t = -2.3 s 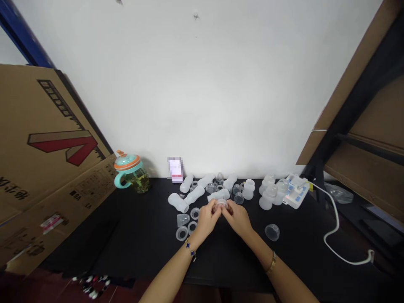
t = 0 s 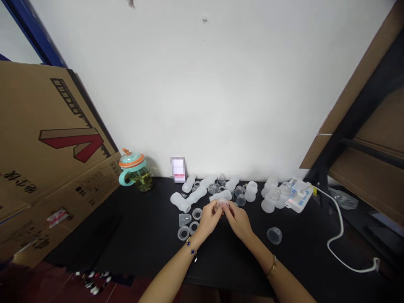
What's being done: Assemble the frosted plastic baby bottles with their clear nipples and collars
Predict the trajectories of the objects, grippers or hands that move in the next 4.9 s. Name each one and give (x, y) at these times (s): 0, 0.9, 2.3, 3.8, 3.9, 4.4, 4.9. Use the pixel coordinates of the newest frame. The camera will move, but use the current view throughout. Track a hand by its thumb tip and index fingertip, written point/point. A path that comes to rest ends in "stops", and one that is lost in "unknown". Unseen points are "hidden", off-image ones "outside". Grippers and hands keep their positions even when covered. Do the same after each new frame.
right hand: (225, 205)/(223, 209) (225, 206)/(224, 211) (225, 206)/(224, 209) (225, 206)/(226, 210) (225, 207)/(226, 209) (226, 205)/(224, 203) (226, 206)/(223, 198)

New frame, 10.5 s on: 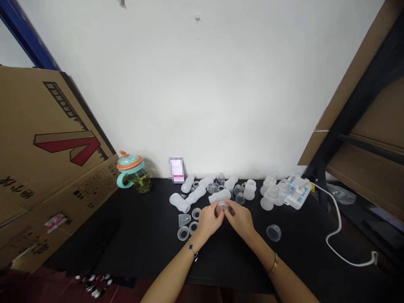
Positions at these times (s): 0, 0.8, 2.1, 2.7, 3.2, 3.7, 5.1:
right hand: (227, 207)/(223, 203) (228, 206)/(224, 203) (227, 206)/(224, 202) (226, 204)/(224, 204) (225, 206)/(225, 209) (225, 206)/(224, 207) (226, 206)/(227, 211)

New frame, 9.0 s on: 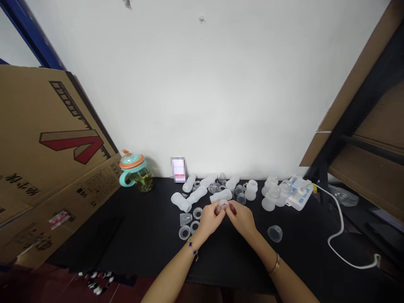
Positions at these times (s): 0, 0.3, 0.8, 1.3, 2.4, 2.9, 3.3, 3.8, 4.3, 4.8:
left hand: (224, 207)/(223, 213) (224, 208)/(221, 214) (224, 207)/(221, 215) (224, 207)/(222, 214) (224, 207)/(224, 214) (225, 206)/(224, 209) (224, 204)/(223, 205) stops
right hand: (227, 205)/(226, 208) (227, 205)/(226, 209) (227, 205)/(227, 211) (227, 205)/(226, 210) (228, 205)/(226, 206) (229, 205)/(223, 199) (230, 204)/(225, 197) (227, 205)/(224, 199) (226, 206)/(222, 202) (226, 206)/(221, 203)

